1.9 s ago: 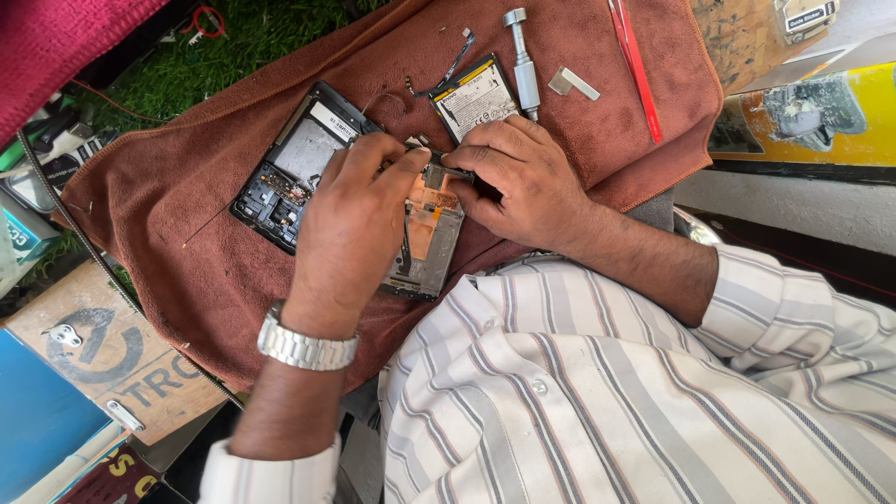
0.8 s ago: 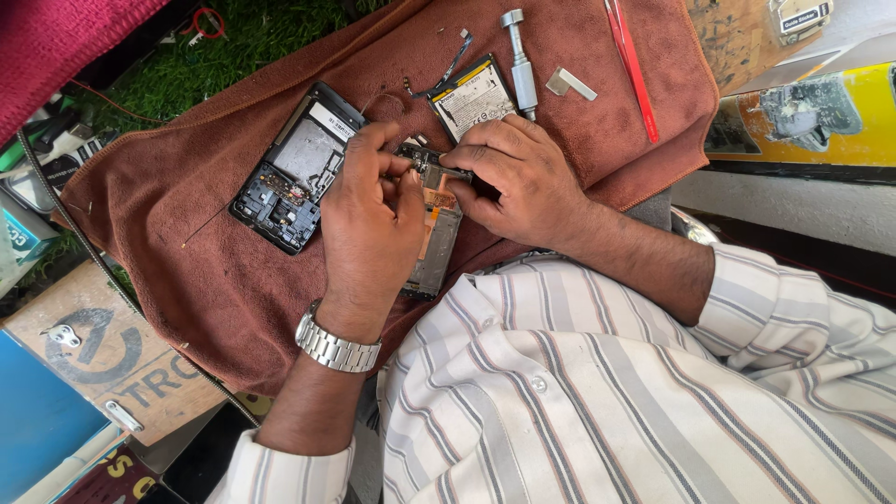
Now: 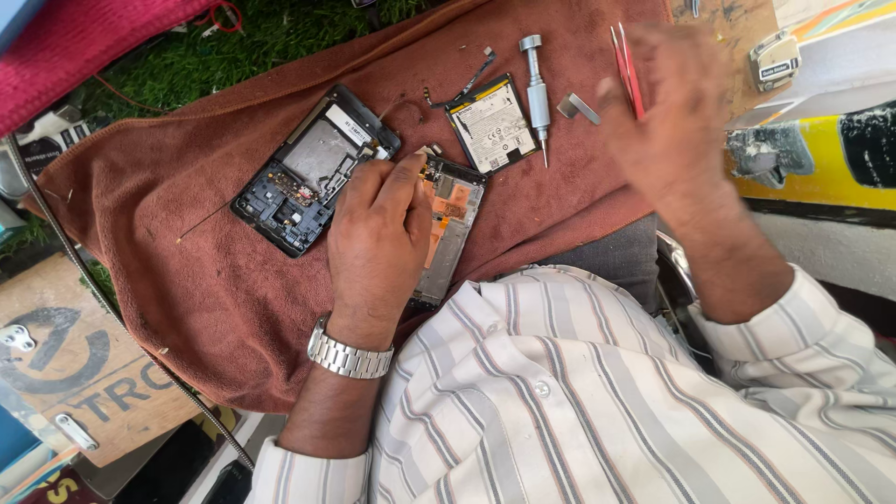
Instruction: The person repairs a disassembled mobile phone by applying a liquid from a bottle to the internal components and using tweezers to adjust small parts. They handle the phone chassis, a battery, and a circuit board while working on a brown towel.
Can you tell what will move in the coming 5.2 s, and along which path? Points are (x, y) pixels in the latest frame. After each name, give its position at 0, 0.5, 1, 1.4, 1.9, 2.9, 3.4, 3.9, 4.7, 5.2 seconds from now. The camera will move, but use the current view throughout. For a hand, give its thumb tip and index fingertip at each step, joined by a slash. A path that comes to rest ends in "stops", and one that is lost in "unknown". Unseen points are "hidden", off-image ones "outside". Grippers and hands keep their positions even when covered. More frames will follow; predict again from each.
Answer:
red tweezers: (629, 73) (528, 152) (450, 213) (428, 218) (429, 216) (409, 218) (405, 231) (408, 233) (411, 226) (405, 225)
phone chassis with copper foil and flex cable: (447, 231) (440, 229) (442, 237) (437, 237) (438, 238) (433, 240) stops
left hand: (424, 188)/(414, 153) (417, 181)/(406, 156) (414, 189)/(403, 156) (411, 188)/(400, 156) (410, 188)/(400, 155) (409, 186)/(398, 154) (414, 194)/(399, 152) (407, 183)/(394, 145) (407, 185)/(394, 151) (407, 186)/(393, 153)
right hand: (606, 95)/(622, 55) (555, 150)/(563, 139) (481, 209)/(482, 189) (462, 206)/(460, 189) (463, 205)/(458, 188) (450, 202)/(442, 178) (447, 210)/(430, 169) (447, 221)/(432, 171) (447, 210)/(454, 193) (442, 208)/(451, 188)

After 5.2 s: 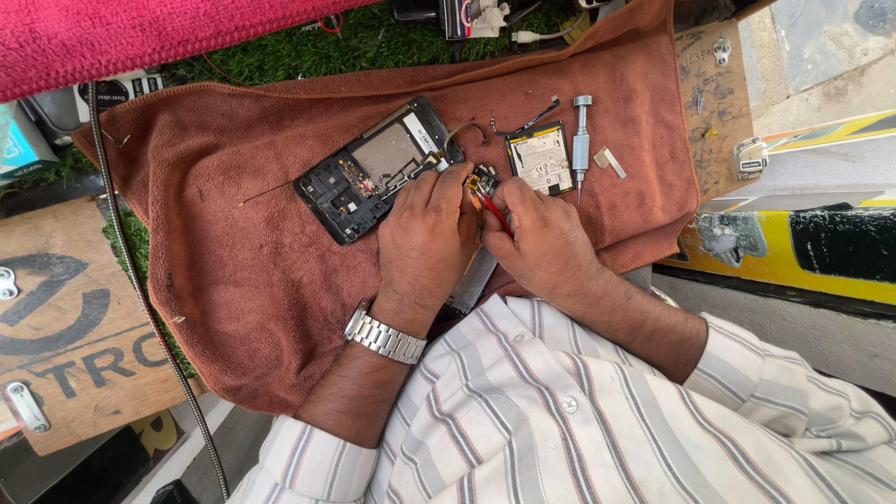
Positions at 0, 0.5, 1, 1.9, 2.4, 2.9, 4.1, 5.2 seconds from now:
red tweezers: (498, 217) (489, 207) (491, 206) (506, 183) (509, 175) (503, 181) (515, 182) (522, 194)
left hand: (469, 196)/(465, 165) (470, 200)/(465, 166) (469, 198)/(463, 167) (468, 201)/(472, 178) (465, 200)/(466, 177) (464, 198)/(464, 176) (472, 198)/(472, 161) (486, 171)/(493, 149)
right hand: (490, 223)/(503, 207) (485, 213)/(498, 198) (488, 211)/(501, 200) (479, 195)/(496, 185) (492, 182)/(499, 179) (484, 187)/(490, 175) (526, 193)/(510, 182) (528, 213)/(520, 188)

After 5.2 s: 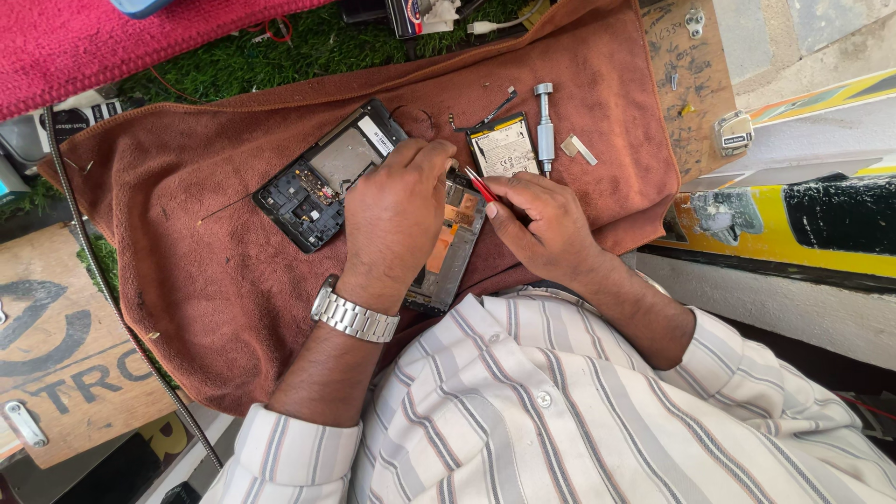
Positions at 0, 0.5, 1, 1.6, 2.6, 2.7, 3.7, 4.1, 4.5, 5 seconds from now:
red tweezers: (483, 190) (466, 199) (468, 196) (458, 193) (465, 193) (463, 191) (459, 190) (448, 190) stops
left hand: (443, 170)/(448, 147) (410, 174)/(402, 163) (422, 178)/(406, 173) (426, 178)/(409, 175) (427, 179)/(415, 174) (424, 181)/(416, 176) (419, 180)/(414, 180) (416, 202)/(412, 191) stops
right hand: (491, 209)/(481, 185) (482, 211)/(471, 191) (474, 207)/(468, 187) (475, 206)/(464, 192) (481, 204)/(470, 190) (480, 203)/(470, 189) (479, 204)/(468, 187) (471, 210)/(460, 194) stops

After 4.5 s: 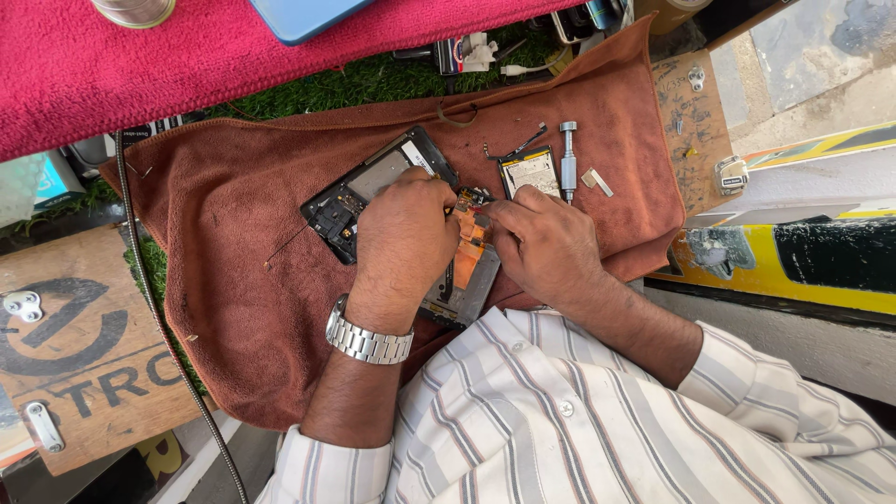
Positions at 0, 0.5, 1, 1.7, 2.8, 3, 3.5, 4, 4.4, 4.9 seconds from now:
red tweezers: (482, 210) (484, 209) (596, 204) (641, 210) (655, 222) (651, 207) (654, 228) (669, 227) (660, 229) (648, 227)
phone chassis with copper foil and flex cable: (469, 260) (469, 260) (485, 250) (501, 256) (555, 279) stops
left hand: (454, 219)/(449, 207) (457, 219)/(450, 206) (496, 240)/(455, 197) (525, 222)/(507, 195) (521, 177)/(578, 180) (527, 182)/(581, 195) (519, 179)/(580, 188) (525, 182)/(584, 196) (524, 179)/(585, 195) (516, 174)/(577, 195)
right hand: (498, 229)/(486, 214) (502, 226)/(490, 210) (590, 200)/(590, 183) (612, 212)/(609, 201) (617, 223)/(608, 210) (628, 207)/(615, 202) (619, 230)/(605, 219) (635, 230)/(619, 220) (626, 231)/(614, 220) (618, 230)/(609, 218)

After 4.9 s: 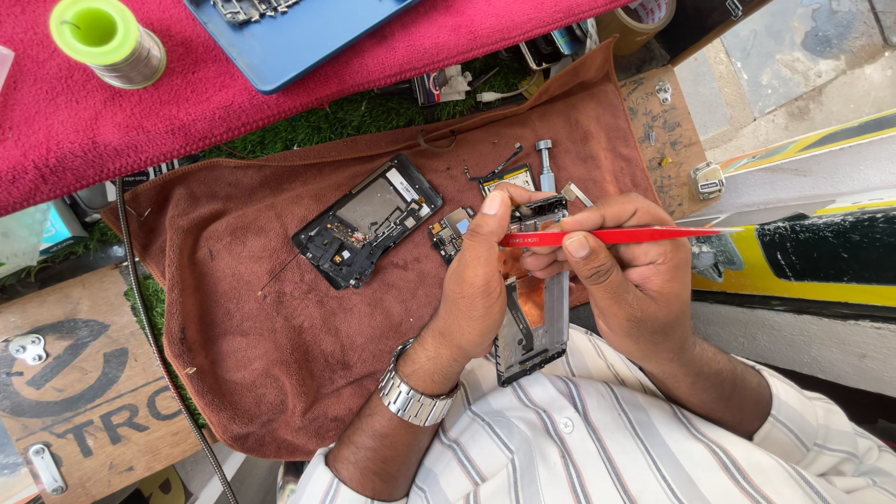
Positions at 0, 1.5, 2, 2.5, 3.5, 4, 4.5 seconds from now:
red tweezers: (610, 235) (621, 242) (615, 243) (622, 247) (706, 237) (614, 244) (587, 252)
phone chassis with copper foil and flex cable: (532, 293) (536, 294) (537, 301) (530, 299) (485, 254) (475, 233) (478, 214)
left hand: (486, 194)/(546, 209) (456, 205)/(554, 216) (462, 206)/(558, 224) (463, 211)/(555, 219) (397, 198)/(477, 154) (387, 184)/(484, 133) (413, 177)/(479, 123)
right hand: (583, 240)/(575, 229) (587, 240)/(578, 231) (583, 246)/(568, 236) (586, 249)/(576, 237) (680, 236)/(687, 217) (602, 253)/(587, 231) (586, 272)/(571, 250)

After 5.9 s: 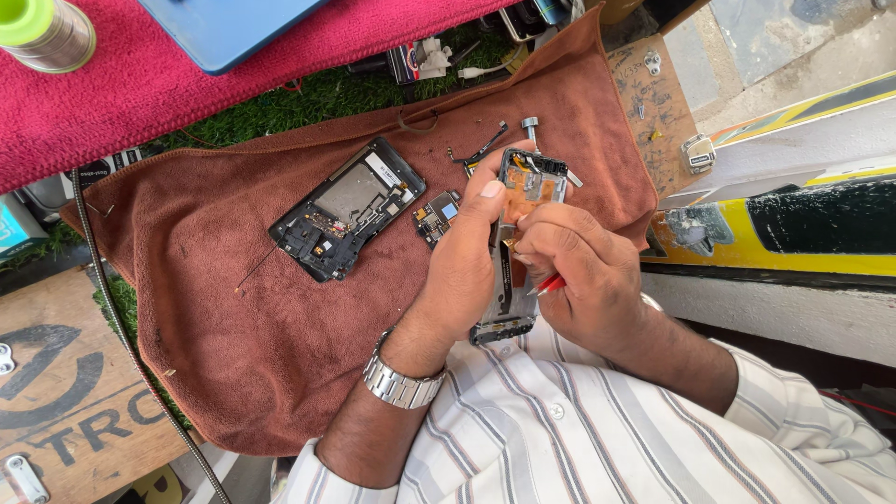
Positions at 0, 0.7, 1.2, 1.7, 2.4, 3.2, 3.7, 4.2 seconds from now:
red tweezers: (550, 284) (550, 308) (540, 335) (554, 358) (590, 322) (544, 319) (572, 284) (541, 265)
phone chassis with copper foil and flex cable: (515, 241) (497, 229) (415, 193) (412, 197) (484, 218) (485, 220) (457, 203) (472, 204)
left hand: (492, 183)/(533, 148) (444, 167)/(491, 128) (343, 156)/(397, 102) (340, 167)/(370, 98) (425, 170)/(464, 115) (426, 170)/(460, 113) (391, 169)/(430, 105) (407, 181)/(443, 110)
right hand: (533, 247)/(531, 239) (513, 271)/(522, 269) (505, 303)/(518, 301) (511, 320)/(523, 317) (535, 316)/(533, 259) (512, 291)/(504, 283) (512, 286)/(544, 219) (499, 273)/(503, 210)

